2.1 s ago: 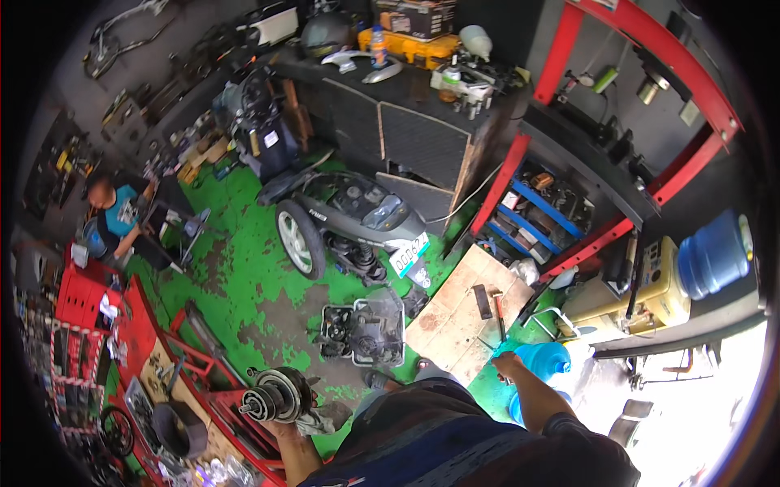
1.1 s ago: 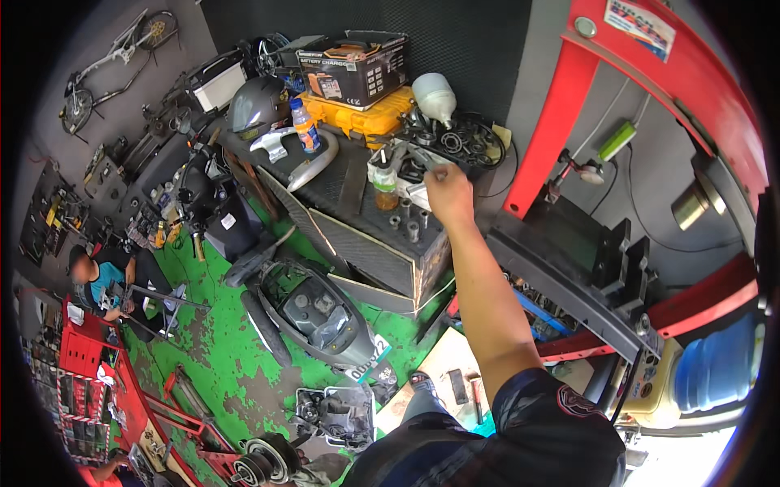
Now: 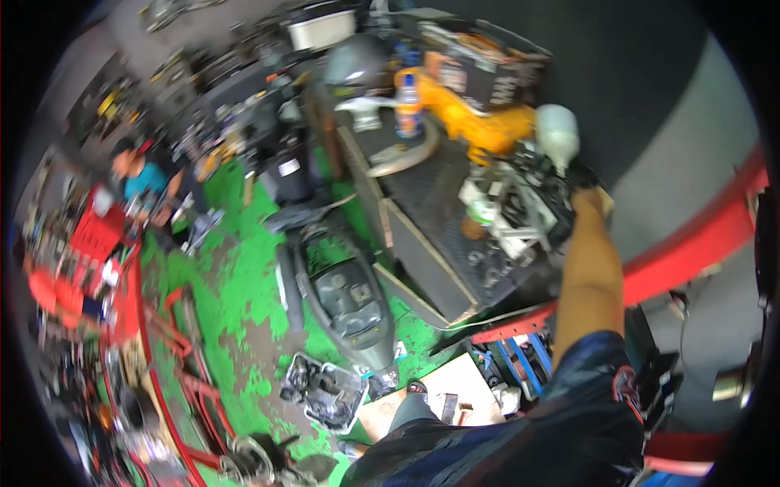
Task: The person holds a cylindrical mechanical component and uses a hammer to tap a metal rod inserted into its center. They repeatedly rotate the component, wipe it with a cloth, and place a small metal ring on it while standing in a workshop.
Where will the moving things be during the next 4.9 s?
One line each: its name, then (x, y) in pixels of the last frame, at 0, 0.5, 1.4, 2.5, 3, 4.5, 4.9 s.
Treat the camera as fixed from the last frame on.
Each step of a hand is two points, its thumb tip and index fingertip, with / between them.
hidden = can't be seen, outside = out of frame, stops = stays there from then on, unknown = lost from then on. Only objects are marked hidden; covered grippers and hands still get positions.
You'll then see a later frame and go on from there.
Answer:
metal crankshaft assembly with bearings: (253, 460) (231, 451) outside outside outside (130, 444) (130, 438)
steel cylindrical sleeve: hidden (202, 363) outside outside outside (103, 445) (126, 432)
dirty white rag: (312, 468) (270, 472) outside outside outside (140, 453) (140, 446)
left hand: (242, 420)/(255, 399) (220, 458)/(227, 438) outside/(207, 482) outside outside (127, 452)/(124, 434) (128, 447)/(128, 432)
right hand: (578, 194)/(581, 196) (225, 388)/(208, 360) outside outside outside (113, 450)/(89, 438) (85, 370)/(85, 362)

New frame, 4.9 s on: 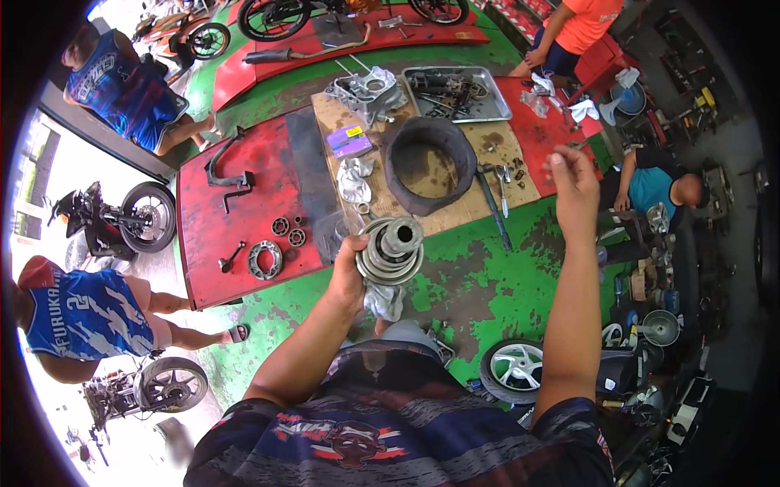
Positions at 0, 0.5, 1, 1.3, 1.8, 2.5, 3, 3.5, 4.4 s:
metal crankshaft assembly with bearings: (390, 251) (377, 250) (368, 240) (365, 230) (360, 229) (371, 218) (377, 220) (277, 353) (245, 395)
steel cylindrical sleeve: (401, 236) (363, 280) (364, 256) (378, 228) (398, 193) (392, 185) hidden hidden (258, 309)
ball-peen hammer with dark green handle: (491, 202) (487, 200) (500, 184) (544, 180) (483, 239) (423, 240) (515, 242) (369, 241) (367, 205)
dirty white rag: (384, 301) (383, 294) (378, 284) (368, 276) (358, 276) (367, 267) (374, 271) (297, 383) hidden
left hand: (362, 237)/(398, 230) (349, 242)/(377, 235) (340, 230)/(367, 225) (338, 220)/(370, 212) (336, 218)/(369, 209) (346, 209)/(371, 205) (347, 214)/(375, 207) (252, 354)/(272, 340) (228, 392)/(245, 384)
right hand: (552, 157)/(556, 147) (492, 240)/(504, 230) (499, 211)/(502, 222) (521, 209)/(514, 216) (488, 281)/(471, 288) (454, 248)/(456, 285) (516, 257)/(498, 272) (383, 257)/(394, 260) (368, 212)/(379, 202)

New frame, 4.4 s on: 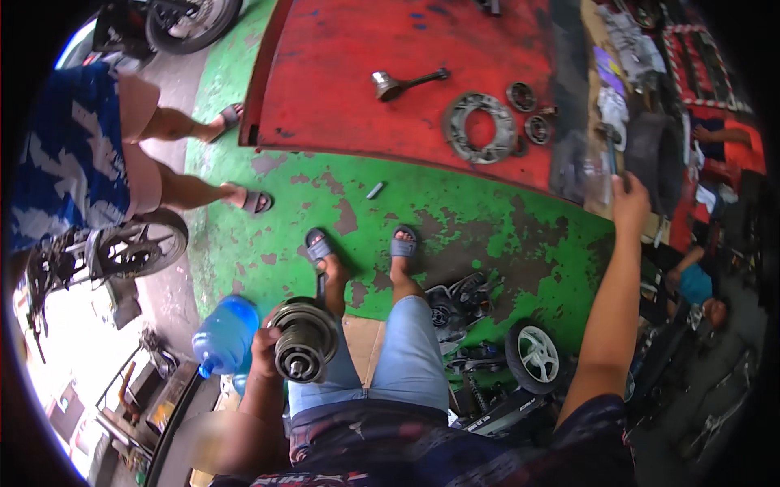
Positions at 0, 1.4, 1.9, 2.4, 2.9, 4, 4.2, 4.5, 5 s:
metal crankshaft assembly with bearings: (302, 338) (307, 326) (560, 325) (680, 293) (680, 279) (692, 282) (693, 289) (698, 296) (697, 288)
steel cylindrical sleeve: (375, 190) (442, 253) hidden hidden hidden hidden hidden hidden hidden
ball-peen hammer with dark green handle: (613, 158) (712, 378) stops
dirty white rag: hidden (319, 362) (486, 396) (636, 354) (643, 340) (649, 344) (650, 350) (653, 356) (653, 350)
left hand: (270, 331)/(301, 312) (271, 312)/(305, 298) (554, 323)/(583, 281) (691, 278)/(693, 263) (692, 264)/(691, 247) (704, 270)/(703, 250) (706, 274)/(706, 256) (711, 279)/(712, 268) (712, 276)/(712, 250)
right hand: (619, 171)/(629, 170) (431, 256)/(446, 238) unknown

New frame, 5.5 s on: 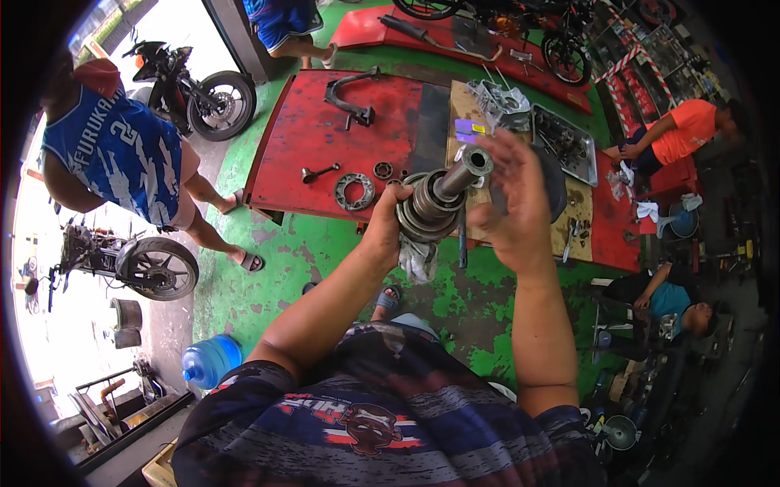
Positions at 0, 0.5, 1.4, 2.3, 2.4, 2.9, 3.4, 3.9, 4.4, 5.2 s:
metal crankshaft assembly with bearings: (429, 207) (415, 207) (422, 204) (416, 206) (415, 207) (428, 205) (410, 204) (429, 207) stops
steel cylindrical sleeve: (463, 173) (433, 179) (440, 179) (446, 187) (448, 188) (468, 181) (437, 167) (458, 182) (469, 179) (468, 176)
ball-peen hammer with dark green handle: (463, 234) (463, 234) (511, 174) (492, 187) (461, 188) hidden (541, 238) (438, 136) (453, 128) (470, 124)
dirty white rag: (417, 259) (407, 259) (412, 251) (398, 251) (398, 253) (410, 253) (399, 246) (414, 255) (420, 257) (420, 259)
left hand: (406, 184)/(443, 184) (388, 191)/(421, 191) (401, 186)/(429, 188) (396, 190)/(426, 193) (398, 191)/(427, 195) (411, 188)/(439, 193) (394, 190)/(419, 193) (414, 191)/(448, 198) (421, 191)/(453, 199) (420, 191)/(454, 196)
right hand: (481, 201)/(503, 136) (461, 235)/(477, 230) (487, 227)/(488, 242) (529, 257)/(513, 282) (520, 254)/(505, 284) unknown

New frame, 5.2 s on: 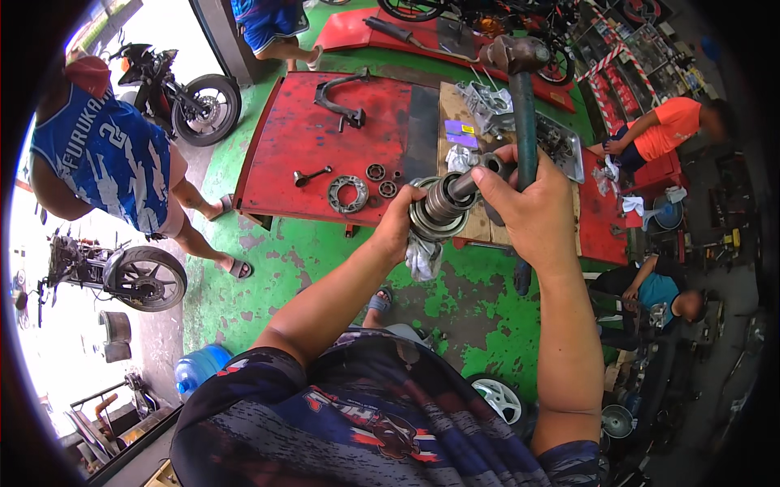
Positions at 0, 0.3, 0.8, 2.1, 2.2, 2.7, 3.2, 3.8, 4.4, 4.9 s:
metal crankshaft assembly with bearings: (436, 208) (438, 209) (437, 208) (441, 217) (441, 218) (442, 218) (443, 219) (402, 228) (297, 287) (305, 285)
steel cylindrical sleeve: (477, 175) (479, 175) (479, 177) (482, 189) (482, 191) (484, 189) (485, 191) (535, 179) hidden hidden
ball-peen hammer with dark green handle: (525, 129) (524, 131) (556, 159) (494, 135) (489, 137) (487, 134) (496, 132) (572, 134) (462, 184) (455, 184)
dirty white rag: (423, 258) (423, 259) (421, 253) (422, 262) (422, 263) (424, 266) (424, 268) (389, 275) (321, 326) (332, 321)
left hand: (422, 191)/(454, 195) (421, 191)/(453, 196) (419, 190)/(449, 192) (424, 194)/(458, 201) (426, 195)/(459, 203) (427, 196)/(459, 205) (427, 199)/(459, 204) (381, 210)/(409, 213) (256, 279)/(281, 275) (263, 275)/(291, 270)
right hand: (480, 173)/(500, 166) (475, 177)/(503, 161) (518, 191)/(525, 180) (491, 194)/(507, 177) (489, 195)/(510, 182) (486, 192)/(515, 181) (493, 194)/(513, 176) (540, 174)/(551, 171) (455, 198)/(467, 199) (452, 192)/(462, 195)

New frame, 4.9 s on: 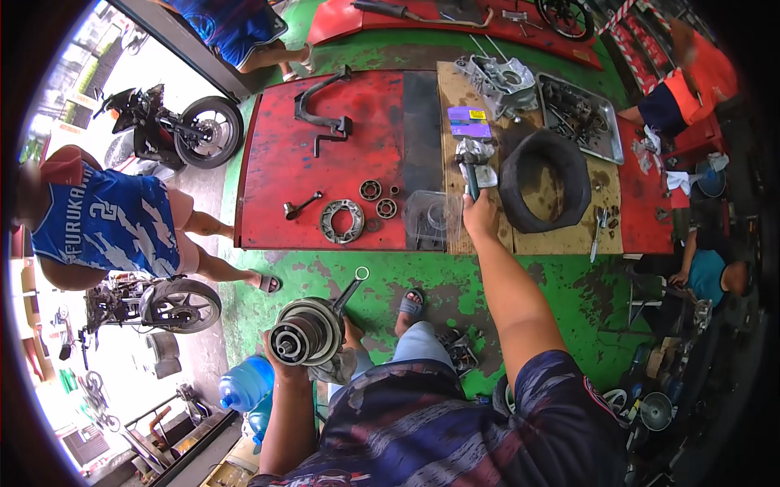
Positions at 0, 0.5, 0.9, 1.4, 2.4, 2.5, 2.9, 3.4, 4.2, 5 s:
metal crankshaft assembly with bearings: (303, 334) (335, 293) (343, 304) (335, 310) (320, 341) (319, 345) (314, 337) (333, 305) (332, 320) (342, 320)
steel cylindrical sleeve: hidden (446, 217) (446, 217) (446, 217) (464, 199) (463, 201) (455, 196) (487, 288) (258, 393) (344, 312)
dirty white rag: (334, 368) (346, 342) (357, 346) (348, 352) (342, 375) (340, 377) (343, 368) (335, 349) (324, 362) (329, 360)
left hand: (261, 330)/(287, 322) (298, 290)/(331, 274) (320, 286)/(352, 267) (313, 293)/(347, 272) (278, 333)/(308, 319) (273, 337)/(305, 321) (278, 330)/(301, 323) (297, 282)/(335, 276) (307, 304)/(345, 296) (313, 302)/(354, 290)
right hand: (466, 196)/(480, 197) (341, 339)/(343, 251) (325, 334)/(318, 273) (324, 344)/(315, 282) (463, 192)/(466, 184) (462, 193)/(467, 186) (458, 196)/(466, 188) (503, 280)/(519, 270) (288, 387)/(276, 390) (305, 384)/(332, 347)

